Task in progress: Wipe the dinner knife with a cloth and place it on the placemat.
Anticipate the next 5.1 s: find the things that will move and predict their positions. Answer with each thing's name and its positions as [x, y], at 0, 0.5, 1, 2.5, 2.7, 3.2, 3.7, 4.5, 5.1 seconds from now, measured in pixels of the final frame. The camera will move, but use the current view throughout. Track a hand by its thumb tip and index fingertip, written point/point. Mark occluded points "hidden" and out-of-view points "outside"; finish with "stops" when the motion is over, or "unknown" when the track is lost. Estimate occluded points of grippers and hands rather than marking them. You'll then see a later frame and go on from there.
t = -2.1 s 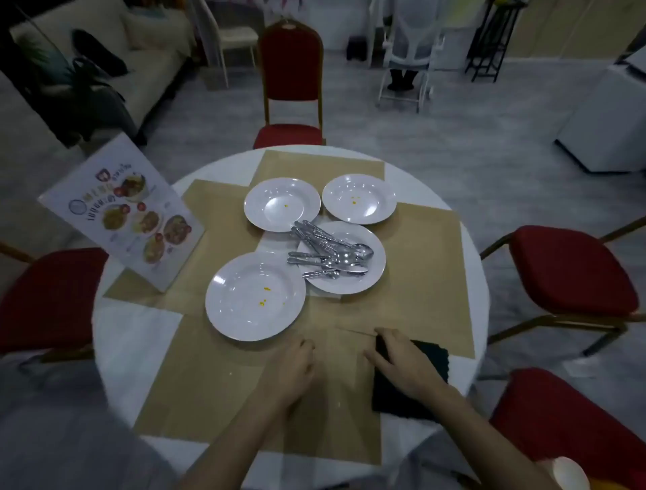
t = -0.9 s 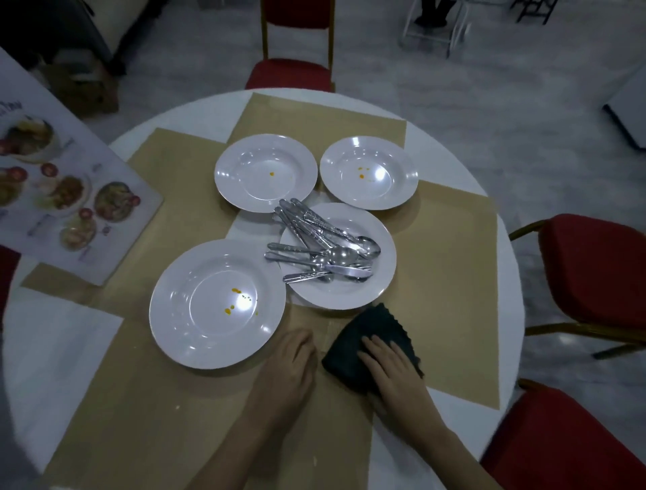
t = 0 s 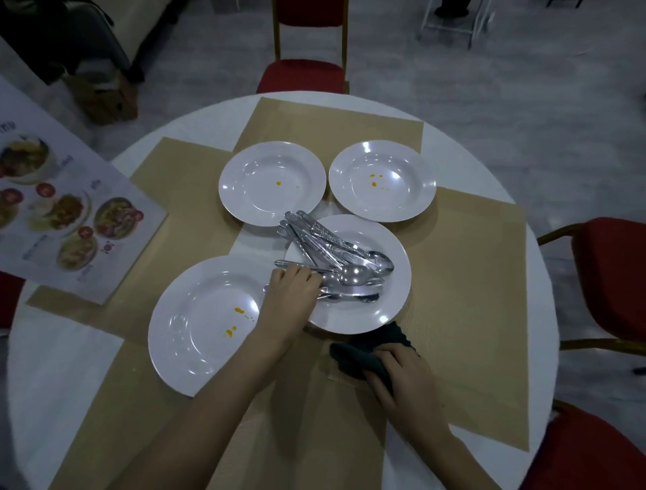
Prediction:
dark green cloth: [373, 352] [376, 352] [377, 356] [379, 391] [365, 401] [359, 409] [356, 421] [356, 427] [402, 411]
silver dinner knife: [325, 290] [326, 288] [326, 273] [379, 398] [366, 423] [359, 429] [357, 435] [335, 477] [300, 460]
left hand: [305, 303]/[310, 295] [320, 292]/[320, 292] [323, 282]/[317, 276] [374, 403]/[368, 411] [362, 434]/[363, 439] [361, 437]/[372, 441] [353, 454]/[362, 468] [331, 475]/outside [296, 464]/[304, 475]
right hand: [369, 370]/[371, 362] [374, 376]/[374, 362] [375, 382]/[372, 362] [422, 371]/[379, 374] [377, 388]/[366, 383] [372, 379]/[364, 381] [368, 393]/[364, 392] [375, 392]/[373, 397] [411, 388]/[410, 383]

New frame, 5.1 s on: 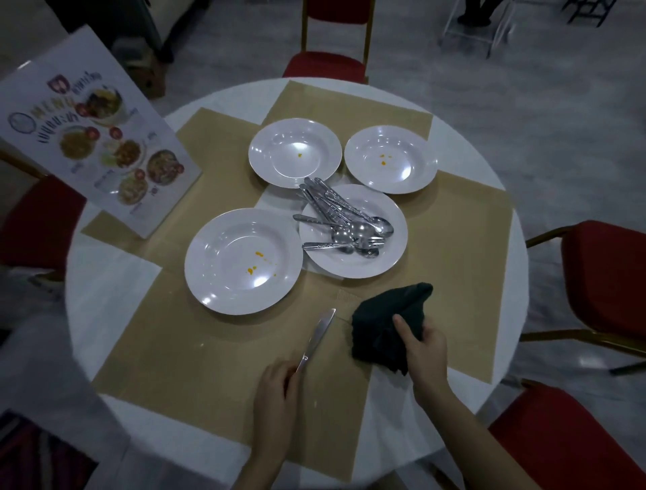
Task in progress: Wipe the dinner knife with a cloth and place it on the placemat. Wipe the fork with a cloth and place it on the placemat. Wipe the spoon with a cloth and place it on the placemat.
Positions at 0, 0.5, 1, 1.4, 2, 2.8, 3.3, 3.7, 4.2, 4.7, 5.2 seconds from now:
dark green cloth: [389, 325] [385, 326] [380, 312] [379, 309] [359, 333] [383, 317] [396, 315] [378, 311] [406, 298] [378, 324] [379, 315]
silver dinner knife: [304, 361] [290, 356] [295, 347] stops
silver fork: [343, 245] [343, 245] [346, 244] [339, 245] [348, 343] [358, 359] [348, 353] [363, 357] [327, 356] [320, 345] [322, 345]
left hand: [300, 368]/[306, 374] [282, 371]/[279, 381] [322, 246]/[327, 242] [330, 241]/[330, 248] [344, 354]/[352, 356] [350, 370]/[355, 379] [343, 362]/[348, 376] [358, 368]/[365, 383] [328, 369]/[332, 380] [316, 347]/[318, 355] [328, 279]/[331, 280]
right hand: [398, 314]/[397, 312] [395, 315]/[391, 312] [392, 296]/[383, 297] [392, 292]/[384, 292] [382, 320]/[362, 318] [393, 302]/[390, 301] [405, 303]/[400, 305] [384, 303]/[379, 305] [409, 282]/[411, 282] [385, 308]/[380, 308] [386, 299]/[380, 301]

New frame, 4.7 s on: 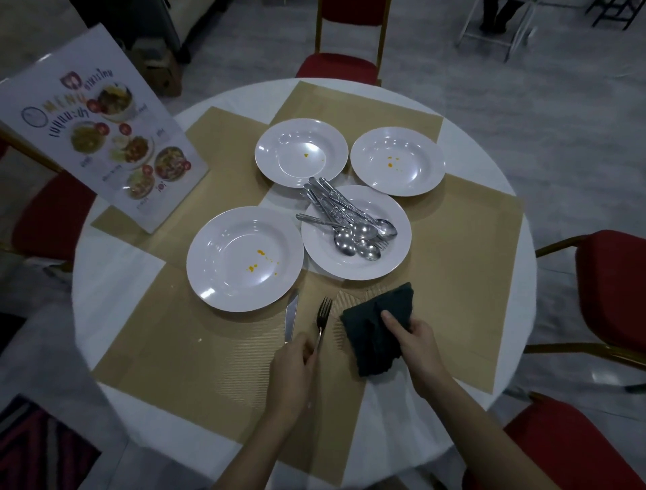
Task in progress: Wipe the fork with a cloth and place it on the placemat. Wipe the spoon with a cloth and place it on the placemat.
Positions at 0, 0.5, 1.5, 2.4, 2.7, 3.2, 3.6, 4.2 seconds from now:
dark green cloth: [376, 327] [377, 319] [383, 296] [375, 319] [369, 331] [383, 314] [375, 314] [362, 323]
silver spoon: [336, 224] [336, 224] [343, 238] [353, 349] [351, 349] [364, 350] [364, 350] [350, 355]
left hand: [313, 349]/[314, 356] [327, 280]/[330, 281] [340, 245]/[339, 245] [351, 352]/[361, 360] [348, 353]/[355, 368] [361, 353]/[369, 371] [360, 348]/[371, 365] [351, 349]/[361, 365]
right hand: [383, 312]/[379, 312] [385, 303]/[379, 304] [395, 285]/[386, 282] [377, 307]/[376, 307] [370, 318]/[368, 320] [381, 302]/[384, 300] [374, 305]/[374, 303] [363, 314]/[362, 313]

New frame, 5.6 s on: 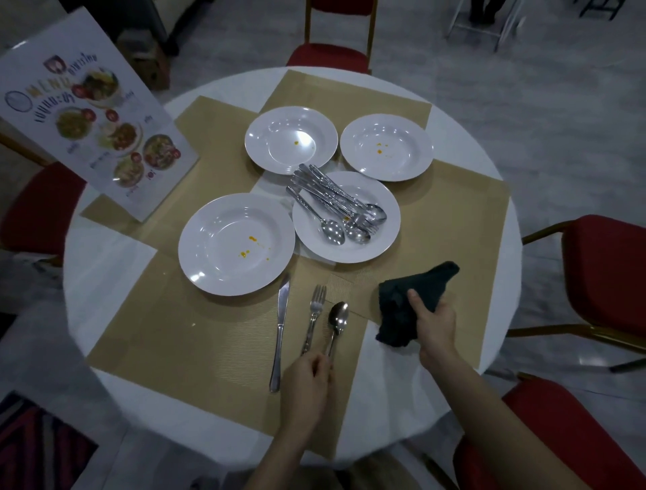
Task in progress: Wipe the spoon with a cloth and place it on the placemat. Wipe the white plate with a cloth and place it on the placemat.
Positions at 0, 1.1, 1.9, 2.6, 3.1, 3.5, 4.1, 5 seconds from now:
dark green cloth: [412, 302] [378, 302] [282, 244] [232, 260] [244, 270] [299, 259] [259, 281] [316, 278]
silver dinner knife: [280, 331] [290, 325] [262, 348] [262, 348] [262, 348] [262, 348] [262, 348] hidden
silver spoon: [331, 346] [315, 358] stops
white plate: [236, 245] [236, 245] [226, 241] [214, 260] [228, 268] [233, 279] [246, 290] [250, 313]
left hand: [326, 357]/[333, 370] [291, 343]/[296, 333] [201, 271]/[202, 269] [181, 281]/[182, 266] [196, 296]/[193, 282] [202, 309]/[195, 294] [206, 316]/[206, 300] [204, 338]/[203, 324]
right hand: [411, 288]/[414, 287] [376, 289]/[377, 285] [281, 251]/[281, 234] [215, 273]/[223, 245] [234, 291]/[227, 271] [290, 289]/[277, 263] [251, 309]/[235, 280] [315, 307]/[300, 281]

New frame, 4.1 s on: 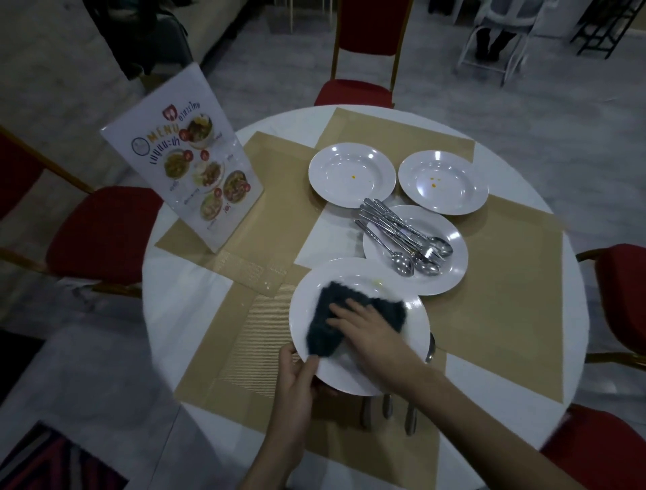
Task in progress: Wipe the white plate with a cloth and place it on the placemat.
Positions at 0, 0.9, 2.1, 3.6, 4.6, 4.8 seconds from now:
dark green cloth: [351, 315] [403, 311] [389, 361] [398, 310] [352, 316] [341, 341]
white plate: [359, 326] [363, 349] [341, 344] [353, 352] [378, 349] [361, 347]
left hand: [315, 352]/[312, 335] [313, 373]/[308, 359] [298, 375]/[293, 359] [305, 384]/[301, 369] [335, 383]/[331, 363] [314, 384]/[310, 364]
right hand: [345, 343]/[328, 313] [404, 340]/[387, 315] [380, 384]/[367, 366] [399, 319]/[382, 307] [353, 332]/[336, 310] [350, 358]/[331, 340]

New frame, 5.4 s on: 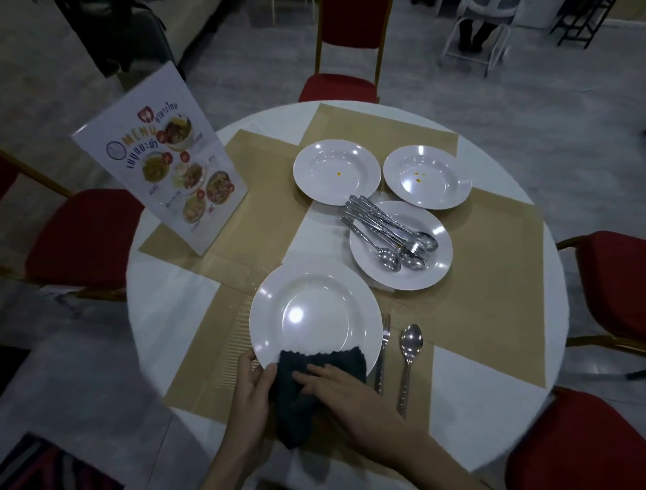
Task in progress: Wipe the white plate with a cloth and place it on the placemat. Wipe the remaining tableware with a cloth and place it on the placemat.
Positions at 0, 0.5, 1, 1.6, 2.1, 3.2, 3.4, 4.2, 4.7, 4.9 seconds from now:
dark green cloth: [315, 386] [312, 313] [334, 330] [342, 335] [327, 380] [350, 369] [361, 365] [435, 315] stops
white plate: [316, 323] [337, 344] [311, 331] [318, 356] [283, 357] [299, 345] stops
silver spoon: [370, 242] [370, 242] [370, 242] [370, 242] [370, 242] [370, 242] [370, 242] [367, 245] [365, 252] [361, 253]
left hand: [274, 359]/[274, 344] [277, 356]/[277, 345] [251, 333]/[251, 321] [263, 362]/[266, 349] [226, 372]/[233, 359] [240, 347]/[237, 337] [252, 333]/[255, 323] [350, 260]/[364, 249] [341, 264]/[357, 257] [347, 264]/[360, 256]
right hand: [315, 398]/[297, 386] [314, 324]/[306, 310] [329, 359]/[320, 336] [340, 344]/[335, 337] [333, 389]/[331, 369] [356, 355]/[359, 344] [370, 347]/[370, 337] [444, 307]/[439, 294] [448, 312]/[442, 302] [450, 307]/[442, 300]

